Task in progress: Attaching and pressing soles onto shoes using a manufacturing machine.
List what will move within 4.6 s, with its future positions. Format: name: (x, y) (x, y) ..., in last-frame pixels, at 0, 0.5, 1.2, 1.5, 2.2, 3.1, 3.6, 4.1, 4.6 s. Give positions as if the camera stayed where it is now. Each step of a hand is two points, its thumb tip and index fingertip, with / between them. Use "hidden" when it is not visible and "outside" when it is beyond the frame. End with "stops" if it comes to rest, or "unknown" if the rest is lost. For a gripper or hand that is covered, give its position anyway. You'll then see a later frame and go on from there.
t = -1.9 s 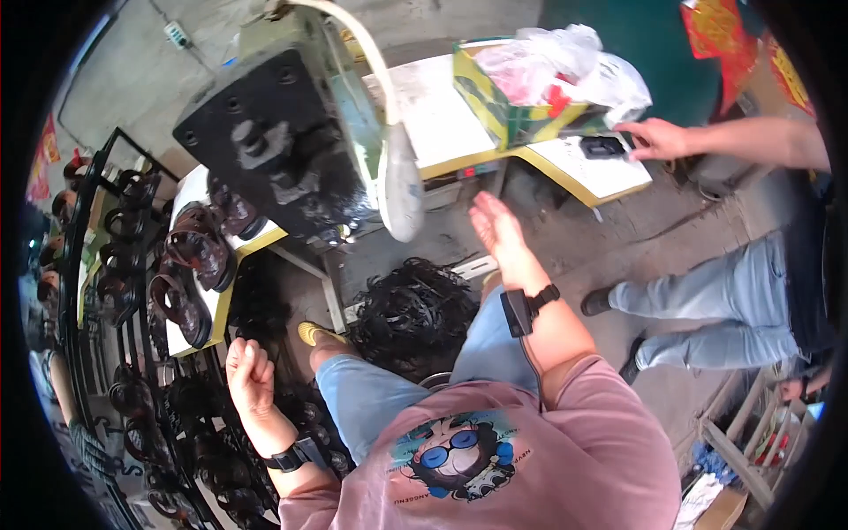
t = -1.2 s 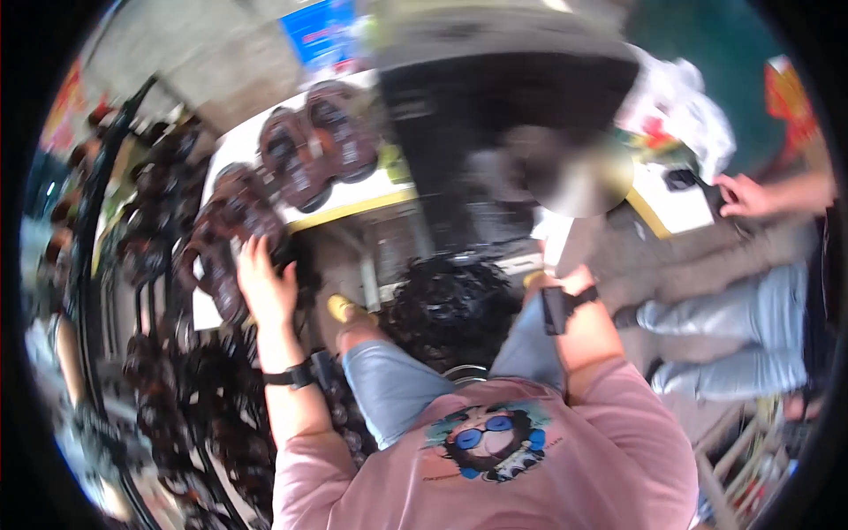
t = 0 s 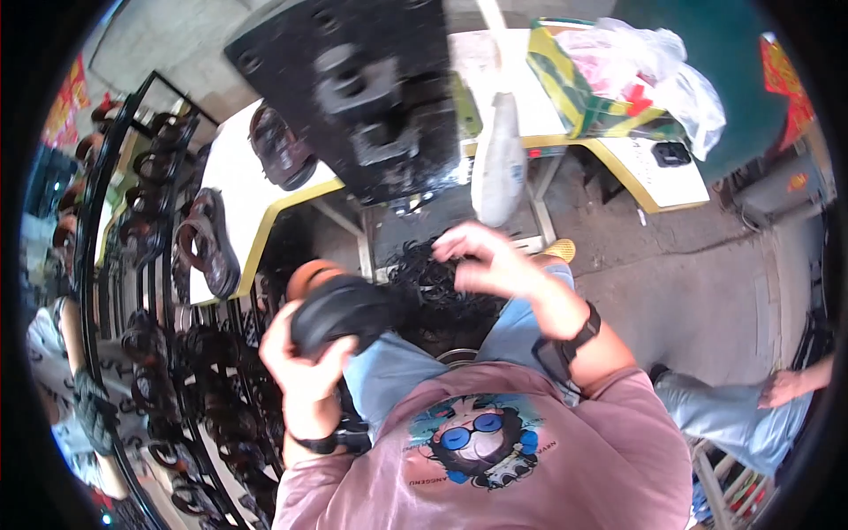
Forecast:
brown sandal with black sole: (342, 310) (460, 272) (449, 268) (388, 273) (416, 282) (447, 258) (440, 258) (398, 265) (420, 264)
left hand: (349, 341)/(318, 301) (461, 302)/(448, 259) (372, 303)/(377, 262) (259, 315)/(285, 250) (398, 310)/(370, 270) (400, 297)/(394, 252) (331, 268)/(328, 218) (351, 260)/(313, 220) (405, 274)/(391, 251)
right hand: (452, 285)/(441, 246) (496, 331)/(514, 287) (558, 290)/(540, 245) (477, 303)/(466, 256) (433, 291)/(436, 260) (503, 299)/(495, 255) (479, 289)/(472, 241) (401, 293)/(397, 260) (409, 304)/(442, 240)

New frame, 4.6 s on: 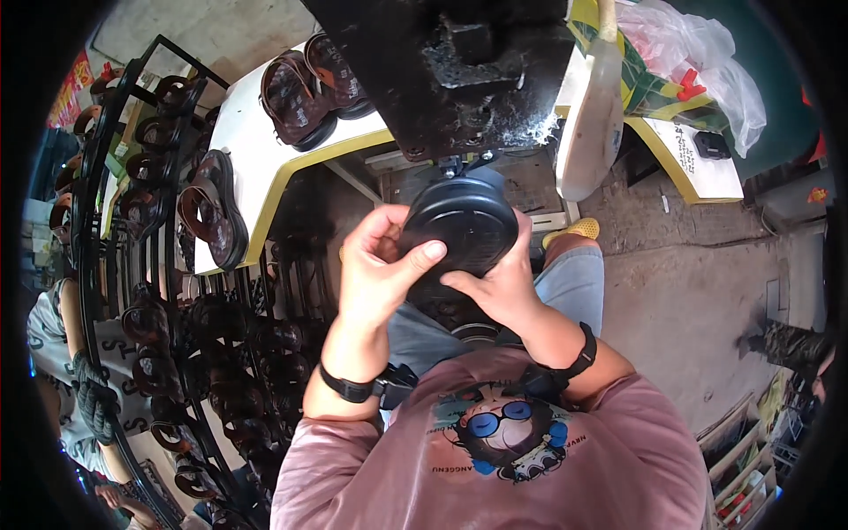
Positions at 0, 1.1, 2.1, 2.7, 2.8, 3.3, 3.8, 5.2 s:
brown sandal with black sole: (460, 236) (220, 158) (244, 157) stops
brown sandal with black sole: (297, 101) (297, 101) (297, 101) (297, 101) (297, 101) (297, 101) (297, 101) (273, 191)
left hand: (445, 247)/(429, 219) (255, 186)/(232, 169) (542, 328)/(577, 308) (530, 315)/(550, 292) (533, 321)/(554, 300) (368, 202)/(351, 178) (327, 186)/(317, 180) (311, 220)/(278, 203)
right hand: (443, 279)/(483, 210) (524, 140)/(524, 155) (481, 150)/(486, 161) (465, 141)/(468, 153) (470, 137)/(471, 151) (434, 208)/(436, 212) (376, 321)/(386, 309) (433, 243)/(434, 203)

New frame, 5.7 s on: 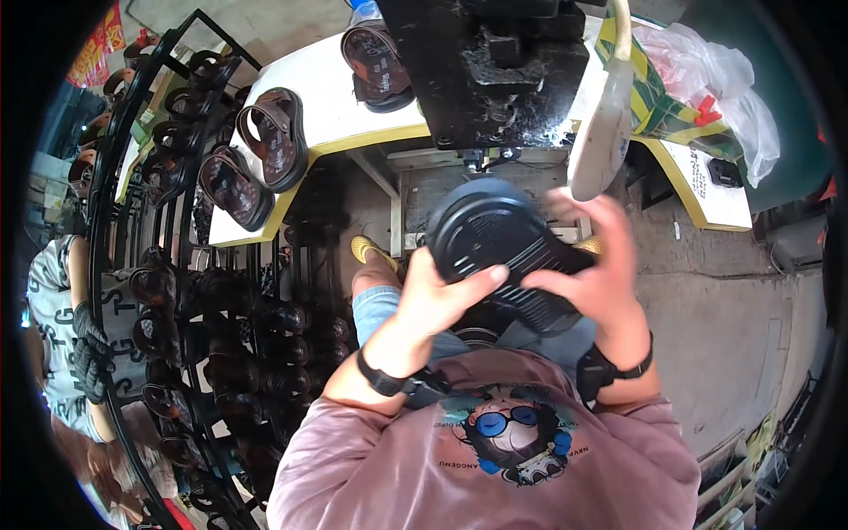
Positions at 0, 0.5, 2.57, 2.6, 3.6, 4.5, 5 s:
brown sandal with black sole: (510, 258) (542, 238) (444, 224) (446, 224) (502, 230) (472, 226) (510, 222)
left hand: (499, 272)/(495, 230) (470, 254)/(477, 225) (431, 228)/(428, 183) (430, 232)/(424, 188) (458, 257)/(439, 214) (469, 235)/(448, 197) (482, 249)/(469, 212)
right hand: (539, 272)/(567, 213) (652, 283)/(616, 235) (438, 258)/(447, 210) (440, 258)/(451, 208) (487, 341)/(493, 307) (422, 273)/(430, 219) (535, 257)/(557, 197)

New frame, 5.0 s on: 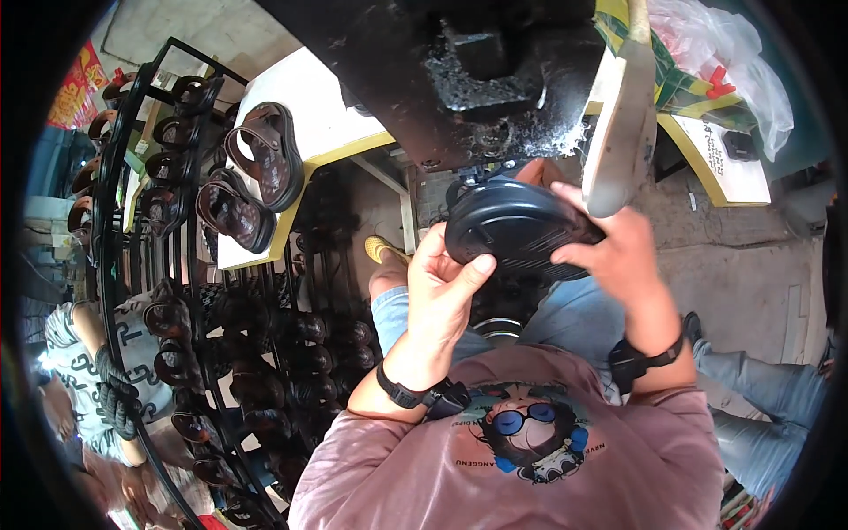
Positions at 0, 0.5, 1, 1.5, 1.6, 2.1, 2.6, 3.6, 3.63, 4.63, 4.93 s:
brown sandal with black sole: (521, 228) (518, 229) (532, 227) (542, 243) (537, 239) (472, 232) (269, 134) (310, 105) stops
brown sandal with black sole: (344, 71) (344, 71) (344, 71) (344, 71) (344, 71) (344, 71) (383, 143) (476, 326) (489, 315) (471, 238) (450, 241)
left hand: (492, 259)/(476, 219) (481, 263)/(455, 210) (490, 262)/(463, 221) (509, 272)/(486, 229) (503, 270)/(480, 227) (419, 266)/(398, 217) (284, 163)/(259, 140) (475, 375)/(456, 286) (484, 363)/(475, 259) (355, 284)/(370, 224) (383, 243)/(340, 161)
right hand: (550, 260)/(569, 193) (561, 253)/(605, 194) (569, 253)/(587, 147) (582, 273)/(600, 162) (578, 268)/(595, 158) (514, 265)/(542, 173) (575, 174)/(584, 173) (485, 352)/(488, 277) (501, 354)/(504, 281) (567, 285)/(559, 226) (504, 285)/(506, 228)

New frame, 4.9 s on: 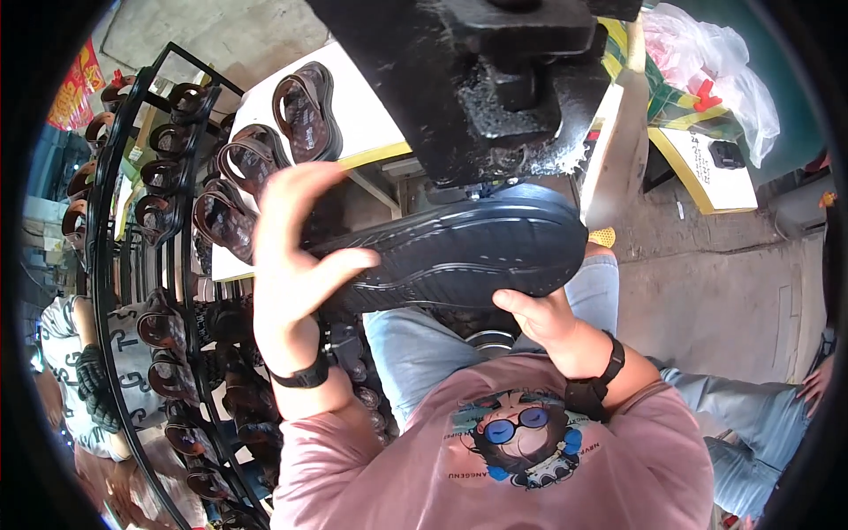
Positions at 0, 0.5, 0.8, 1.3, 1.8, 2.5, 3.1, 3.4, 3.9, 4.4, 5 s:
brown sandal with black sole: (223, 220) (223, 220) (223, 220) (223, 220) (223, 220) (223, 220) (223, 220) (223, 220) (215, 223) (160, 337) (134, 492)
brown sandal with black sole: (253, 162) (253, 162) (253, 162) (253, 162) (253, 162) (253, 162) (253, 162) (253, 162) (253, 162) (178, 252) (122, 443)
brown sandal with black sole: (306, 113) (306, 113) (306, 113) (306, 113) (306, 113) (306, 113) (306, 113) (306, 113) (306, 113) (213, 166) (93, 334)
brown sandal with black sole: (448, 254) (470, 266) (512, 251) (509, 246) (468, 247) (487, 244) (471, 250) (314, 134) (368, 84) (244, 112) (83, 266)
left hand: (384, 257)/(340, 177) (439, 299)/(414, 251) (512, 307)/(500, 223) (452, 279)/(444, 230) (338, 261)/(355, 207) (469, 264)/(449, 230) (436, 261)/(414, 216) (350, 183)/(305, 151) (261, 182)/(243, 203) (197, 304)/(165, 302) (120, 455)/(131, 464)
right hand: (498, 296)/(498, 241) (499, 278)/(509, 237) (523, 243)/(531, 201) (529, 308)/(523, 261) (491, 285)/(490, 249) (475, 293)/(507, 223) (489, 271)/(529, 195) (467, 283)/(493, 267) (320, 112)/(373, 81) (247, 194)/(244, 161) (79, 319)/(81, 301)

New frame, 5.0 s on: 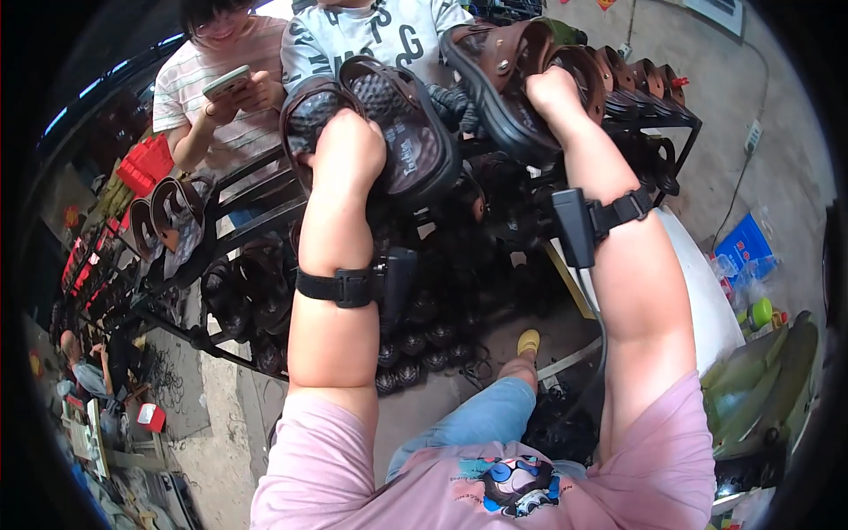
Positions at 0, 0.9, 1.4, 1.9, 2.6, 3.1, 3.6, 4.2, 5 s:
brown sandal with black sole: (315, 130) (381, 112) stops
brown sandal with black sole: (401, 130) (449, 96) stops
brown sandal with black sole: (501, 90) (523, 98) stops
brown sandal with black sole: hidden (330, 246) (355, 233) (637, 256) (630, 466) (664, 512) (655, 468) (666, 461) (671, 484)
brown sandal with black sole: hidden (393, 241) (411, 254) (662, 296) (676, 305) stops
brown sandal with black sole: hidden (473, 229) (481, 238) (693, 316) (724, 378) stops
brown sandal with black sole: hidden hidden (538, 218) (718, 343) (731, 388) stops
left hand: (375, 118)/(353, 130) (386, 235)/(342, 230) (382, 248)/(373, 239) (648, 278)/(636, 270) (623, 487)/(640, 461) (654, 508)/(667, 491) (645, 439)/(660, 413) (662, 455)/(682, 436) (649, 491)/(669, 467)
right hand: (529, 79)/(535, 77) (484, 197)/(508, 173) (494, 228)/(504, 224) (693, 327)/(704, 332) (602, 485)/(627, 466) outside/(618, 521) (642, 519)/(659, 499) (642, 467)/(662, 451) (684, 478)/(697, 485)

